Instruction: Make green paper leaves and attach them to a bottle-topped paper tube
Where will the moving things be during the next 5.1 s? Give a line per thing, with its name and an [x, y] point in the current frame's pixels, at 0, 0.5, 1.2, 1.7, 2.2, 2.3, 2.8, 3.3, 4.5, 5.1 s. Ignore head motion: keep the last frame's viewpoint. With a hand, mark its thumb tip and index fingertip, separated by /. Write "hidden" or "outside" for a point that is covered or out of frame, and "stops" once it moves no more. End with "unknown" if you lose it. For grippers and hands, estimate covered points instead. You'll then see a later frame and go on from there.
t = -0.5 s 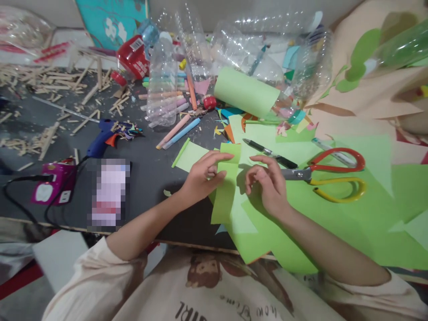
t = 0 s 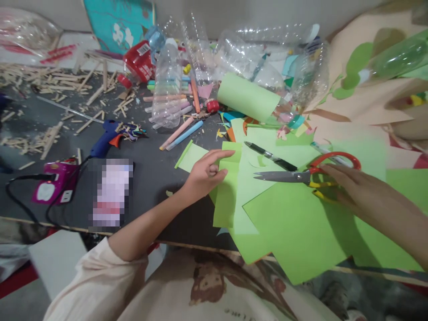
green paper strip: [227, 187] [230, 191] [229, 202] [230, 201] [229, 207] [229, 209] [227, 211] [219, 183] [221, 185] [239, 166]
small green paper offcut: hidden hidden hidden hidden hidden hidden hidden [215, 150] [223, 152] [230, 154]
scissors with red and yellow handles: [311, 177] [317, 186] [301, 198] [295, 197] [293, 197] [294, 197] [296, 199] [312, 190] [329, 184] [329, 184]
left hand: [223, 170]/[235, 156] [225, 173]/[238, 161] [231, 187]/[254, 169] [231, 189]/[256, 171] [229, 189]/[256, 171] [229, 188]/[256, 171] [228, 188]/[254, 169] [202, 160]/[220, 141] [221, 162]/[222, 152] [236, 173]/[230, 155]
right hand: [338, 185]/[319, 168] [316, 187]/[306, 179] [286, 209]/[282, 194] [278, 209]/[277, 195] [278, 207]/[276, 194] [278, 207]/[277, 195] [283, 207]/[280, 198] [297, 192]/[304, 188] [223, 188]/[235, 193] [241, 171]/[247, 181]

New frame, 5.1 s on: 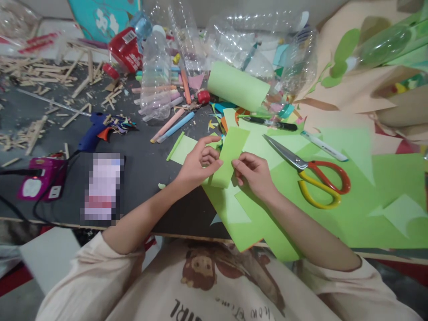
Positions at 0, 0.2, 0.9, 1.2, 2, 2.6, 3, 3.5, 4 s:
green paper strip: [229, 157] [224, 164] [192, 137] [208, 149] [219, 154] [210, 161] [209, 162] [210, 162] [217, 170]
small green paper offcut: [220, 145] [223, 146] [231, 148] hidden hidden hidden hidden hidden hidden
bottle-topped green paper tube: [246, 89] [246, 89] [246, 90] [305, 69] [293, 133] [290, 138] [291, 141] [289, 144] [288, 147]
left hand: [226, 164]/[220, 147] [230, 162]/[213, 168] [187, 128]/[189, 137] [209, 140]/[197, 158] [218, 156]/[219, 137] [220, 164]/[218, 143] [221, 167]/[216, 145] [222, 166]/[218, 145] [222, 171]/[218, 151]
right hand: [230, 161]/[237, 172] [224, 165]/[233, 175] [252, 108]/[261, 83] [262, 127]/[264, 111] [258, 155]/[256, 152] [259, 163]/[247, 147] [256, 166]/[242, 145] [253, 169]/[240, 152] [251, 172]/[237, 149]

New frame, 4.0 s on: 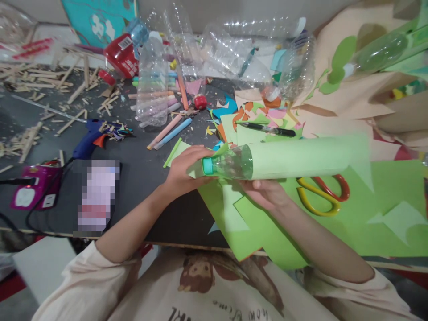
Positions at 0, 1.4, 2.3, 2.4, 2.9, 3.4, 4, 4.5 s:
green paper strip: [215, 177] [218, 176] [214, 177] [214, 176] [214, 177] [214, 176] [217, 167] [215, 167]
bottle-topped green paper tube: [286, 160] [250, 169] [256, 169] [256, 169] [256, 171] [255, 169] [262, 164] [265, 163]
left hand: [220, 180]/[216, 158] [218, 180]/[217, 155] [220, 183]/[218, 157] [220, 183]/[217, 158] [220, 188]/[219, 159] [221, 184]/[219, 157] [204, 154]/[200, 156] [209, 153]/[201, 158]
right hand: [249, 182]/[235, 156] [231, 180]/[220, 150] [217, 183]/[221, 154] [217, 180]/[219, 153] [219, 180]/[220, 159] [219, 178]/[218, 155] [221, 171]/[223, 147] [222, 169]/[227, 148]

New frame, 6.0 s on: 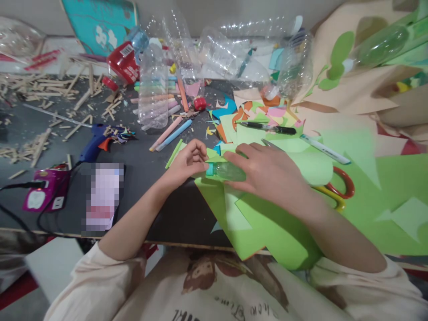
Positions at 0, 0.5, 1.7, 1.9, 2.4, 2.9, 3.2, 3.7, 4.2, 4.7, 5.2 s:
green paper strip: [217, 172] [219, 169] [220, 169] [220, 169] [219, 166] [220, 163] [220, 165] [218, 167] stops
left hand: [212, 166]/[202, 156] [212, 156]/[206, 150] [216, 162]/[203, 157] [215, 161]/[204, 160] [211, 155]/[214, 147] [210, 165]/[219, 141] [210, 163]/[219, 144] [213, 170]/[218, 143] [218, 182]/[211, 136] [223, 186]/[217, 141] [206, 156]/[215, 142]
right hand: [228, 180]/[229, 158] [230, 168]/[232, 148] [228, 167]/[231, 148] [226, 169]/[231, 148] [228, 164]/[234, 147] [230, 162]/[235, 146] [228, 166]/[233, 148] [226, 166]/[229, 149] stops

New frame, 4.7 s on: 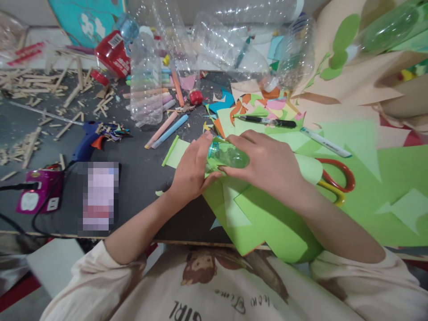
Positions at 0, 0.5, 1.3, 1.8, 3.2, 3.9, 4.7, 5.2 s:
green paper strip: [215, 163] [213, 161] [214, 160] [212, 163] [214, 162] [214, 161] [208, 169] [206, 178]
bottle-topped green paper tube: [265, 160] [266, 158] [271, 158] [266, 161] [265, 158] [267, 157] [255, 165] [247, 173]
left hand: [221, 183]/[214, 137] [203, 153]/[213, 138] [207, 147]/[202, 147] [205, 152]/[195, 148] [210, 150]/[200, 150] [208, 152]/[201, 152] [185, 146]/[206, 133] [189, 144]/[209, 146]
right hand: [223, 162]/[226, 142] [222, 161]/[229, 142] [227, 164]/[228, 143] [228, 165]/[220, 147] [221, 163]/[227, 142] [220, 162]/[228, 140] [216, 169]/[220, 148] [214, 178]/[210, 156]

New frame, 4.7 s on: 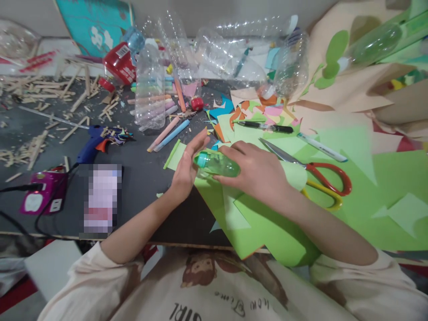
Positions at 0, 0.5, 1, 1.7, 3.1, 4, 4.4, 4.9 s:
green paper strip: [208, 172] [206, 181] [206, 177] [210, 163] [223, 166] stops
bottle-topped green paper tube: [253, 169] [246, 177] [246, 178] [269, 158] [291, 110] stops
black pen: hidden hidden hidden hidden [262, 125] [271, 163] [262, 173] [271, 177]
left hand: [186, 150]/[207, 137] [191, 148]/[210, 150] [199, 156]/[204, 150] [203, 153]/[205, 146] [217, 178]/[223, 163] [221, 182]/[222, 160] stops
right hand: [216, 172]/[220, 152] [214, 182]/[211, 160] [213, 182]/[210, 162] [225, 168]/[229, 139] [252, 124]/[247, 123] [244, 149]/[235, 156] [234, 164]/[222, 160] [248, 166]/[235, 149]

